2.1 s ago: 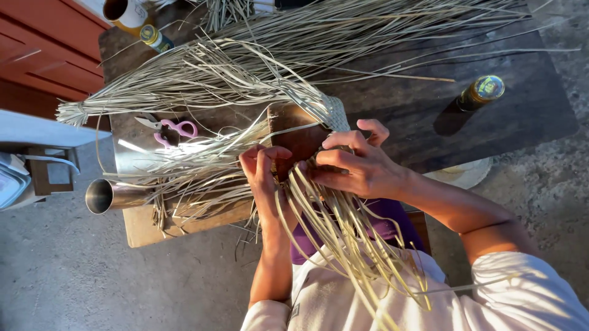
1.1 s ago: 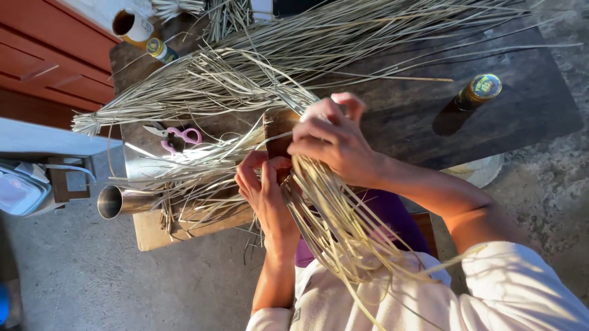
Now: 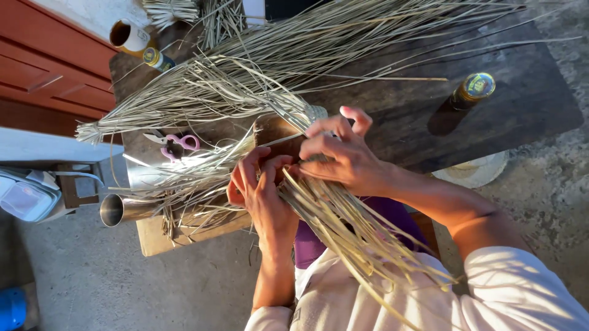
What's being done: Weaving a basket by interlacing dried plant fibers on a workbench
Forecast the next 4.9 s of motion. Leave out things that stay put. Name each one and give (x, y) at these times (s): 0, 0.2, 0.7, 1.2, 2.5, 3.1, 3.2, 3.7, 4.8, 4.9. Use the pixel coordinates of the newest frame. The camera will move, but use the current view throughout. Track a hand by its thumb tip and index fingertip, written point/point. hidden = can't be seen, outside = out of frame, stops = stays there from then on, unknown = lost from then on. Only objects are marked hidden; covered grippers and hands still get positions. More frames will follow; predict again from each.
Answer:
partly woven basket with loose fiber ends: (296, 154) (292, 155) (299, 151) (298, 147) (303, 143) (306, 143) (307, 142) (309, 141) stops
left hand: (299, 169)/(291, 169) (301, 172)/(289, 161) (302, 162)/(293, 165) (300, 162)/(295, 162) (302, 171)/(301, 149) (305, 165)/(306, 147) (305, 168)/(305, 148) (305, 161)/(307, 148) (315, 153)/(312, 148) (313, 154)/(312, 150)
right hand: (297, 172)/(300, 169) (293, 141)/(276, 144) (310, 167)/(310, 170) (306, 162)/(311, 165) (310, 145)/(305, 146) (310, 136)/(314, 139) (311, 132)/(320, 130) (314, 147)/(319, 145) (315, 142)/(312, 139) (321, 153)/(319, 150)

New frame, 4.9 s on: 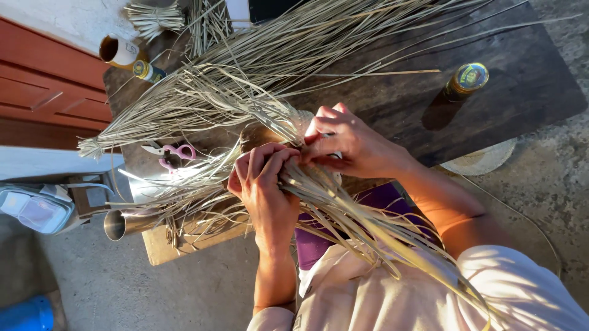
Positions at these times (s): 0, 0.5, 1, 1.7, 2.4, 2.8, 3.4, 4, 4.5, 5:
partly woven basket with loose fiber ends: (294, 147) (298, 154) (296, 152) (299, 153) (288, 169) (283, 175) (273, 176) (296, 165) (272, 164) (276, 155)
left hand: (299, 164)/(298, 160) (299, 168)/(297, 159) (303, 176)/(294, 158) (301, 176)/(306, 159) (279, 160)/(277, 163) (279, 161)/(273, 161) (223, 130)/(220, 131) (141, 108)/(159, 128) (337, 217)/(321, 168) (338, 218)/(329, 178)
right hand: (306, 163)/(304, 160) (301, 153)/(303, 142) (298, 157)/(308, 145) (317, 196)/(322, 196) (302, 229)/(311, 228) (283, 252)/(282, 249) (345, 240)/(323, 243) (484, 294)/(444, 265) (366, 167)/(364, 167) (296, 144)/(306, 142)

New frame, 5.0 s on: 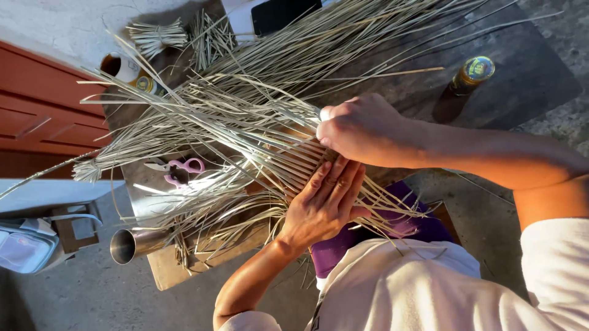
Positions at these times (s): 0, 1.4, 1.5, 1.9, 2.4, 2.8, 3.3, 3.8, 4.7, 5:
partly woven basket with loose fiber ends: (304, 152) (309, 159) (310, 158) (315, 162) (300, 170) (299, 173) (294, 183) (293, 178) (295, 170) (288, 170)
left hand: (374, 209)/(362, 169) (292, 217)/(293, 216) (292, 213)/(293, 214) (287, 205)/(291, 209) (281, 208)/(284, 203) (284, 207)/(291, 206) (280, 204)/(279, 198) (276, 204)/(277, 199) (270, 203)/(278, 204) (270, 206)/(280, 206)
right hand: (322, 140)/(330, 138) (278, 219)/(262, 219) (262, 251)/(261, 254) (234, 286)/(219, 284) (309, 150)/(314, 150) (272, 208)/(273, 196) (223, 173)/(233, 171) (196, 156)/(207, 165) (293, 224)/(304, 228) (274, 200)/(279, 205)

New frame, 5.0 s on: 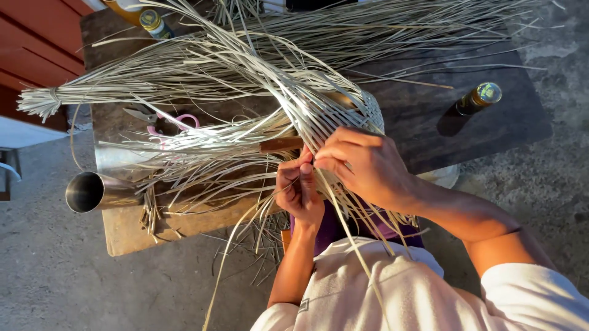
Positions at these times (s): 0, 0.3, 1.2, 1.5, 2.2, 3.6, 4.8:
partly woven basket with loose fiber ends: (336, 131) (334, 128) (339, 125) (345, 124) (337, 135) (355, 136) (351, 139)
left hand: (307, 165)/(311, 170) (305, 163)/(310, 169) (312, 163)/(309, 154) (317, 163)/(313, 166) (308, 163)/(303, 164) (335, 173)/(327, 169) (324, 181)/(312, 188)
right hand: (316, 158)/(320, 164) (314, 162)/(324, 168) (321, 160)/(328, 165) (329, 156)/(334, 165) (366, 146)/(363, 127) (266, 85)/(262, 89) (369, 128)/(385, 103)

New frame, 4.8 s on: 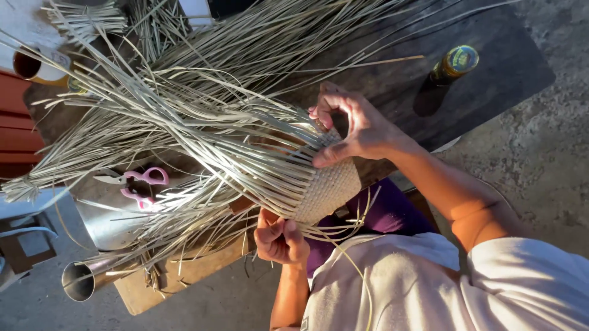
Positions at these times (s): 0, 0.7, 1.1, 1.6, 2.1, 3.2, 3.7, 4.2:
left hand: (291, 222)/(284, 229) (290, 225)/(282, 232) (289, 226)/(282, 233) (288, 226)/(281, 233) (291, 226)/(283, 234) (285, 224)/(279, 240) (286, 222)/(278, 228) (285, 223)/(278, 238)
right hand: (317, 166)/(330, 129) (309, 165)/(324, 131) (328, 159)/(325, 130) (320, 167)/(318, 130) (322, 188)/(311, 127) (318, 198)/(308, 139) (319, 211)/(296, 140) (295, 218)/(289, 130)

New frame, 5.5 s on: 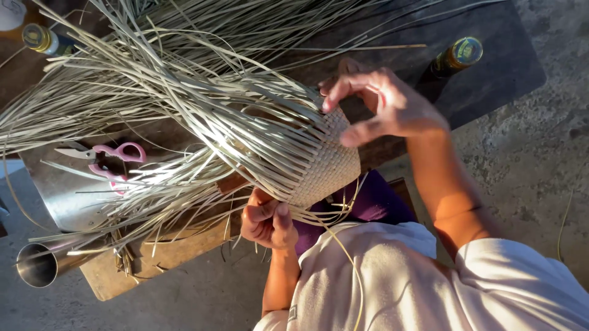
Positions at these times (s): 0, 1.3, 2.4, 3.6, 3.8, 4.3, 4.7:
right hand: (337, 147)/(330, 109) (330, 134)/(326, 117) (333, 141)/(324, 119) (324, 151)/(322, 120) (324, 150)/(322, 120) (319, 157)/(321, 122) (319, 161)/(320, 121)

